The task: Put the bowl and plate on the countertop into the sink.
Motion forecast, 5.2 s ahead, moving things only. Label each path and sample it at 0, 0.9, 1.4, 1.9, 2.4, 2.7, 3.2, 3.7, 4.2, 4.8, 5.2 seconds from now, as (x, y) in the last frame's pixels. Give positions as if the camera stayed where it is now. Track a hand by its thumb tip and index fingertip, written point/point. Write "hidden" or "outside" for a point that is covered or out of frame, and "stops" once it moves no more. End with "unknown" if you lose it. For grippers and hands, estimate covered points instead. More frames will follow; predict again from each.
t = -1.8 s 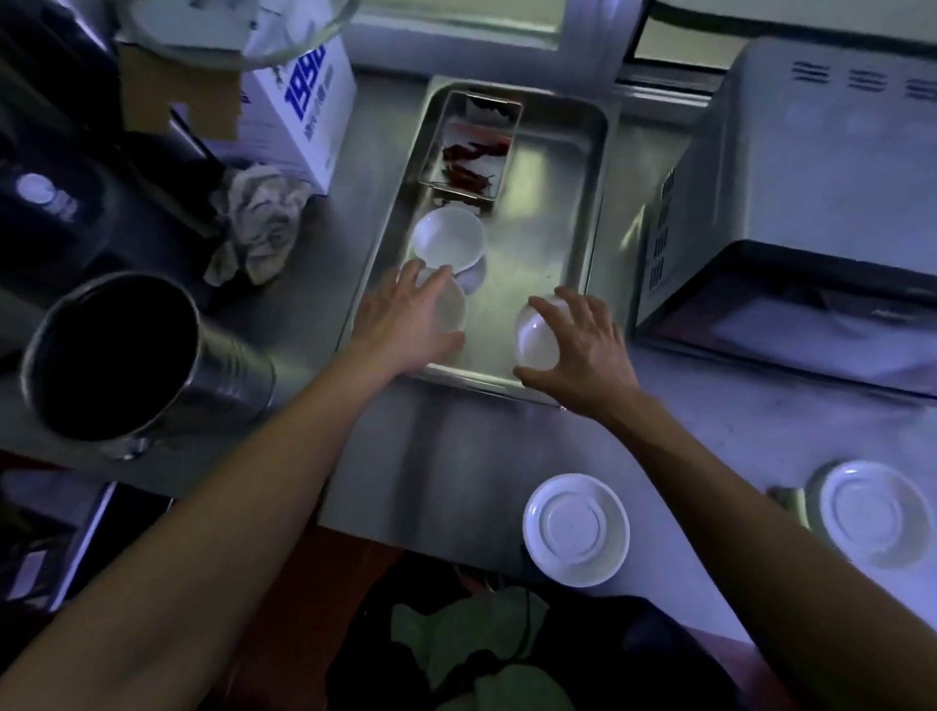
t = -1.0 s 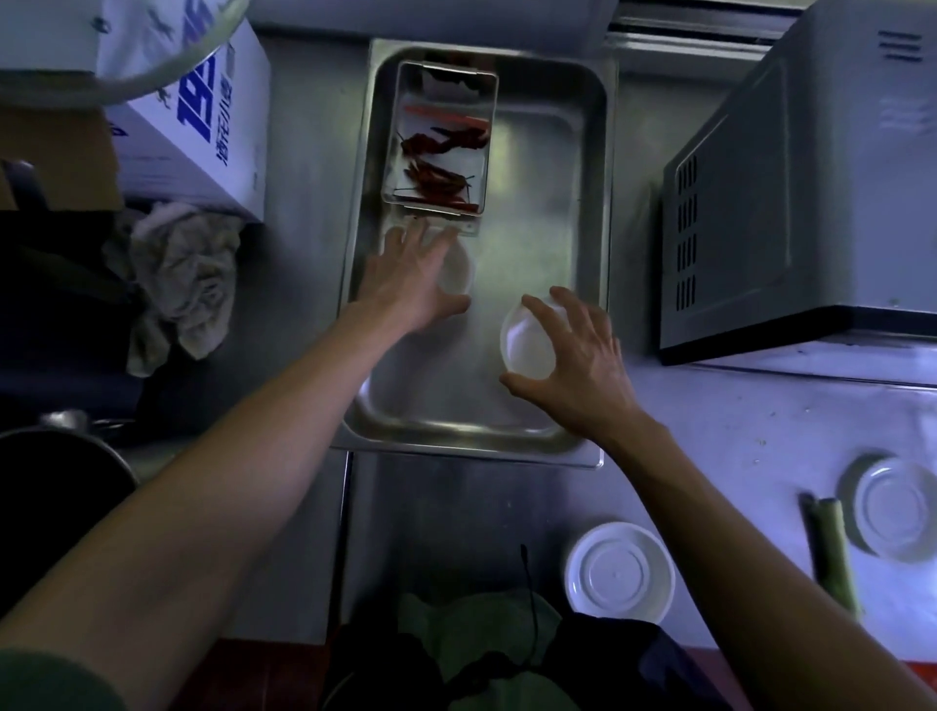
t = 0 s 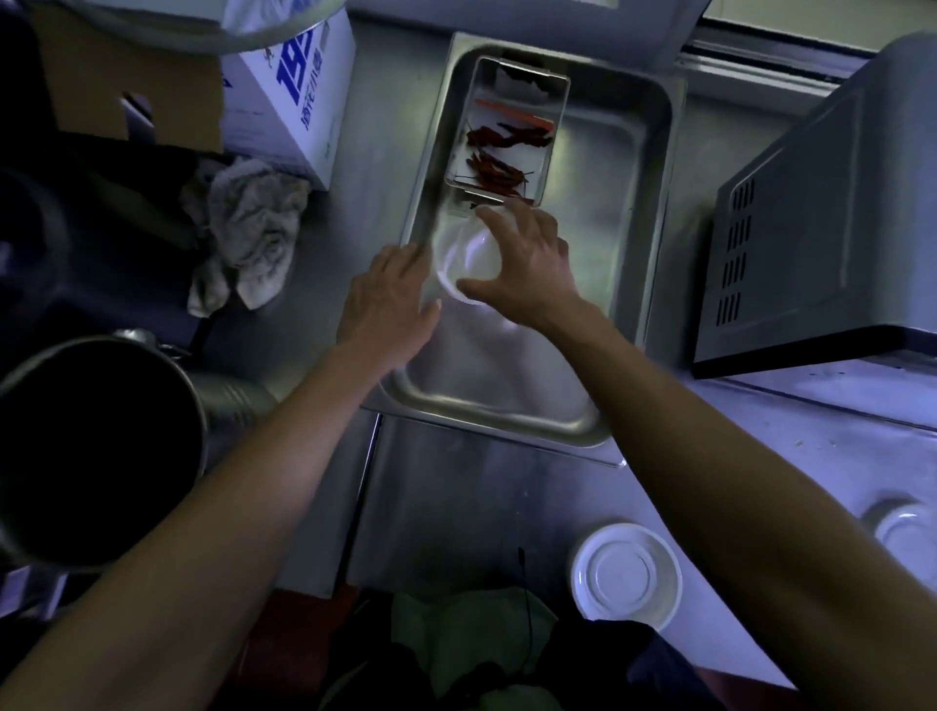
small white plate: (625, 578) (625, 578) (625, 578) (625, 578) (645, 549) (706, 546) (797, 543) (809, 542) (793, 566) (564, 582) (441, 590)
small white plate: (911, 542) (911, 542) (911, 542) (911, 542) (911, 542) (911, 542) (911, 542) (912, 555) (918, 546) (751, 574) (621, 571)
left hand: (434, 300)/(425, 255) (455, 369)/(459, 321) (632, 499)/(653, 455) (645, 648)/(675, 572) (663, 625)/(699, 542) (725, 617)/(763, 538) (814, 617)/(863, 537) (848, 615)/(874, 529) (844, 640)/(849, 548) (624, 651)/(606, 556) (508, 652)/(471, 559)
right hand: (462, 283)/(485, 207) (493, 317)/(519, 266) (687, 532)/(717, 490) (726, 696)/(746, 646) (734, 667)/(749, 615) (803, 626)/(822, 579) (873, 608)/(907, 566) (869, 586)/(927, 513) (877, 589)/(926, 507) (700, 636)/(739, 533) (580, 636)/(602, 525)

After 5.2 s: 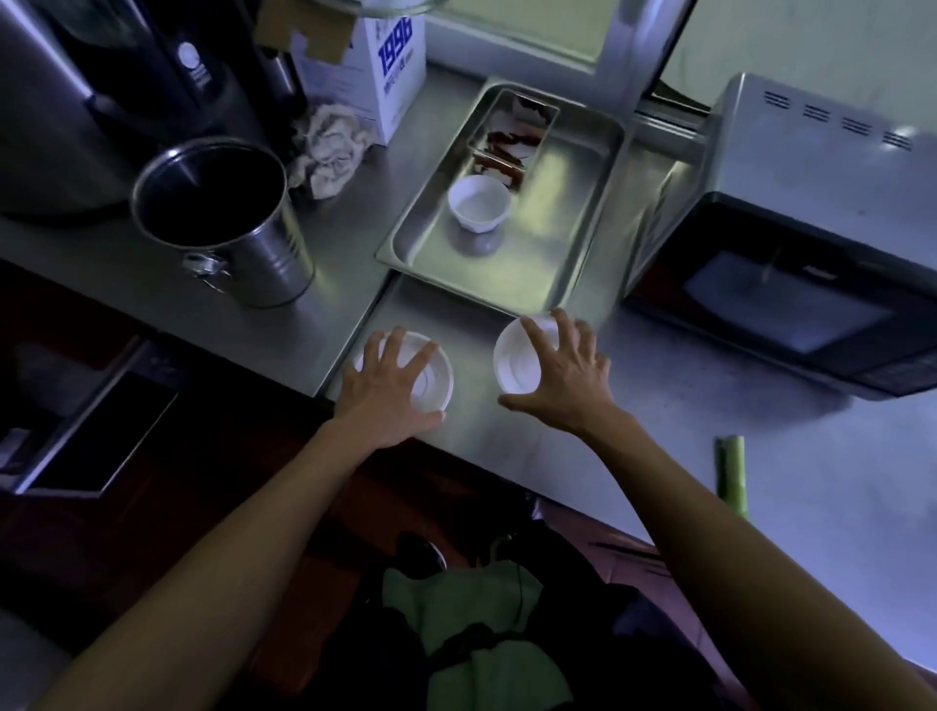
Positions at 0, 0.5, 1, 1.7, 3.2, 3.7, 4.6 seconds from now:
small white plate: (404, 377) (449, 282) (512, 259) (515, 276) hidden hidden hidden
small white plate: (539, 359) (557, 288) (601, 305) (595, 303) (506, 249) (529, 262) hidden
left hand: (445, 418)/(432, 343) (485, 316)/(477, 246) (534, 295)/(542, 235) (528, 304)/(540, 255) (475, 253)/(485, 237) (634, 348)/(649, 332) outside
right hand: (501, 405)/(529, 319) (516, 327)/(553, 255) (552, 333)/(610, 280) (545, 330)/(606, 284) (502, 269)/(536, 238) (642, 402)/(686, 380) outside

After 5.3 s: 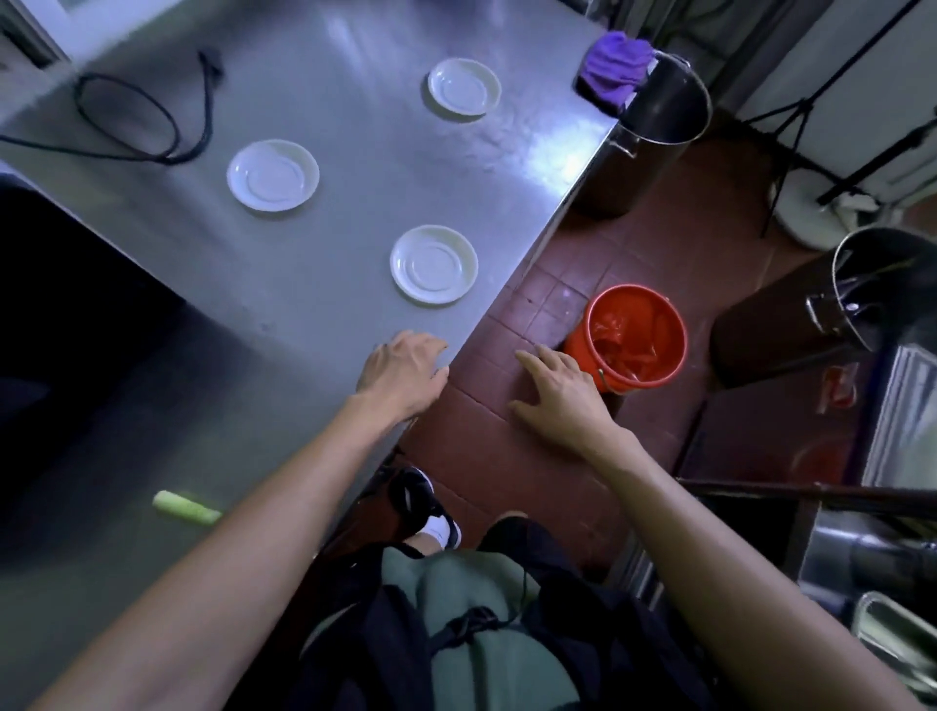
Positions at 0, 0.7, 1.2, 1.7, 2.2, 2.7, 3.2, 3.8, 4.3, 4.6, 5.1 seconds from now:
small white plate: (433, 264) (433, 264) (398, 211) (364, 142) (338, 122) (341, 120) (332, 202) (244, 464) outside outside outside
small white plate: (272, 174) (272, 174) (272, 174) (272, 174) (276, 172) (276, 176) (274, 277) (195, 625) outside outside outside
left hand: (443, 365)/(442, 341) (371, 282)/(362, 270) (349, 252)/(335, 244) (323, 206)/(287, 177) (328, 183)/(270, 141) (332, 187)/(268, 139) (336, 274)/(254, 236) (275, 576)/(141, 587) outside outside outside
right hand: (513, 405)/(521, 348) (422, 313)/(399, 239) (401, 252)/(365, 196) (362, 185)/(332, 122) (337, 163)/(308, 104) (340, 165)/(307, 103) (344, 253)/(291, 191) (288, 521)/(184, 467) outside outside outside

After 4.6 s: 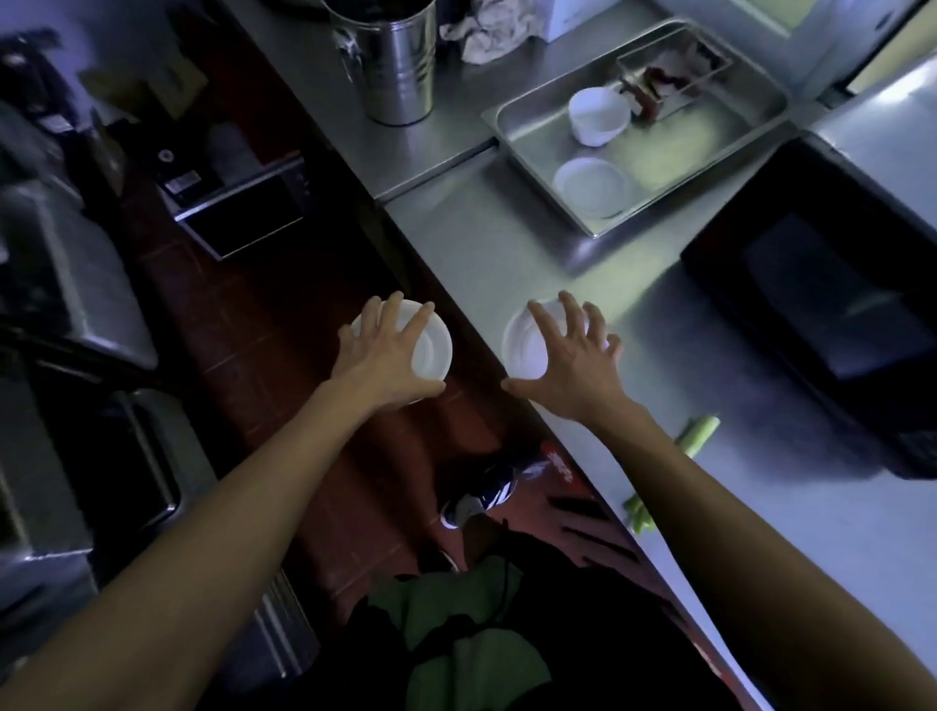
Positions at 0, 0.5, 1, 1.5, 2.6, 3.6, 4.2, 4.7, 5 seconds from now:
small white plate: (549, 344) (598, 260) (639, 273) (630, 269) (634, 210) (592, 186) stops
small white plate: (406, 346) (480, 238) (563, 171) (597, 165) (591, 185) hidden hidden hidden hidden
left hand: (446, 386)/(428, 300) (507, 283)/(508, 205) (580, 213)/(594, 144) (597, 200)/(632, 154) (590, 188)/(609, 168) (544, 132)/(556, 127) (583, 171)/(601, 164) (640, 349)/(664, 343) (674, 543)/(706, 541)
right hand: (504, 387)/(536, 302) (549, 290)/(595, 223) (588, 286)/(649, 236) (577, 259)/(650, 237) (581, 189)/(661, 175) (549, 176)/(608, 155) (608, 188)/(644, 178) (630, 438)/(687, 436) (649, 665)/(717, 692)

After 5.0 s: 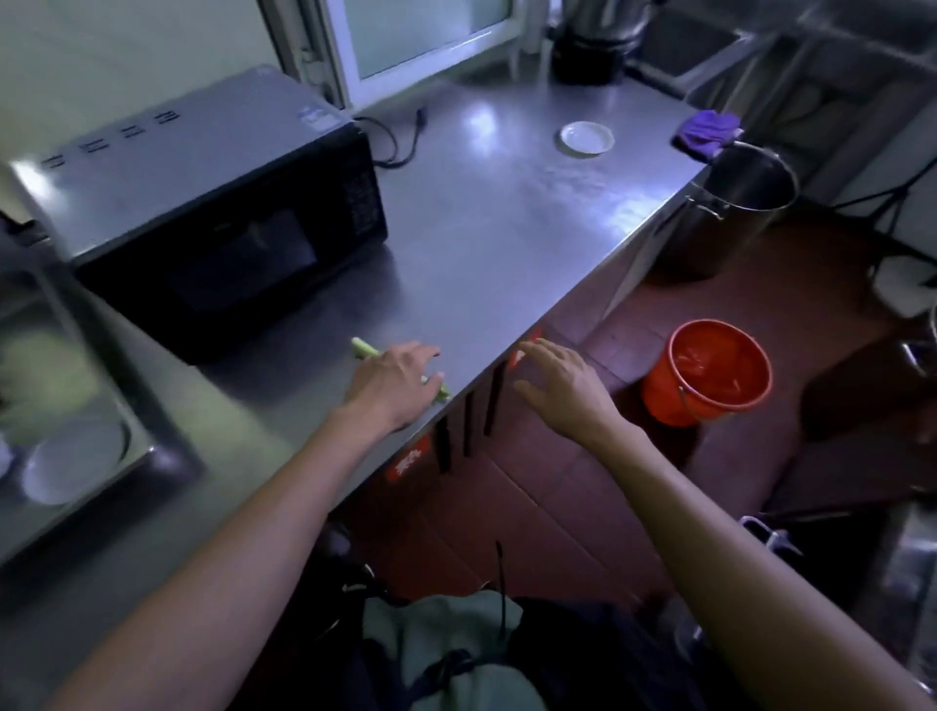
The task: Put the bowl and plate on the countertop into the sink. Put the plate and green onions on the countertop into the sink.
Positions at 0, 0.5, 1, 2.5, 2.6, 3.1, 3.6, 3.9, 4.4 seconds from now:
small white plate: (586, 138) (586, 138) (586, 138) (586, 138) (579, 136) (570, 143) (560, 163) (559, 201) (522, 288)
left hand: (441, 370)/(437, 350) (580, 346)/(578, 327) (604, 272)/(601, 263) (564, 153)/(552, 153) (563, 155)/(552, 155) (557, 163)/(546, 164) (546, 194)/(527, 194) (537, 256)/(511, 256) (525, 379)/(492, 389)
right hand: (521, 384)/(524, 345) (638, 376)/(653, 340) (655, 299)/(665, 276) (576, 156)/(569, 127) (574, 155)/(566, 125) (567, 163)/(553, 134) (563, 192)/(538, 153) (569, 237)/(531, 194) (548, 329)/(486, 292)

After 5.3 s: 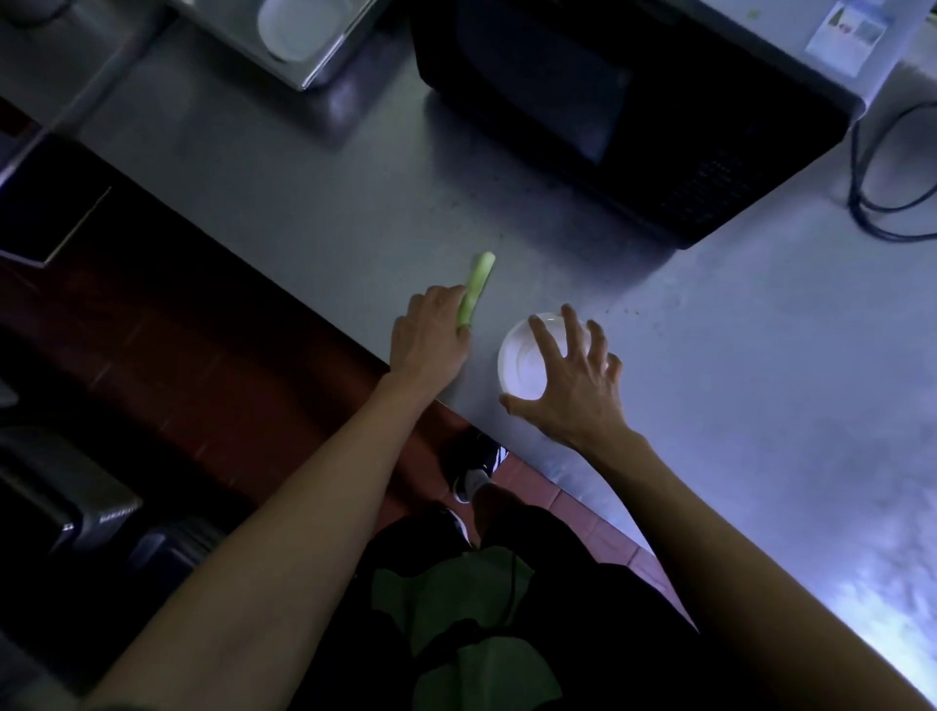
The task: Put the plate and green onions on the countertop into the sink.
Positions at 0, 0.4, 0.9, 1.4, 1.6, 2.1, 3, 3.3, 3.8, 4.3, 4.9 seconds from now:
small white plate: (545, 361) (548, 345) (431, 264) (227, 147) (208, 116) outside (297, 15) stops
green onion stalk: (468, 305) (474, 294) (339, 242) (118, 158) (102, 135) outside outside outside outside outside outside
left hand: (462, 326)/(460, 301) (459, 325)/(461, 285) (320, 272)/(323, 227) (94, 196)/(91, 141) (78, 173)/(75, 118) (89, 20)/outside outside outside outside outside outside
right hand: (501, 404)/(539, 319) (504, 386)/(545, 305) (390, 312)/(423, 223) (194, 211)/(208, 106) (178, 178)/(193, 74) (210, 25)/outside (256, 15)/outside outside (298, 23)/outside (286, 16)/outside (254, 31)/(283, 8)

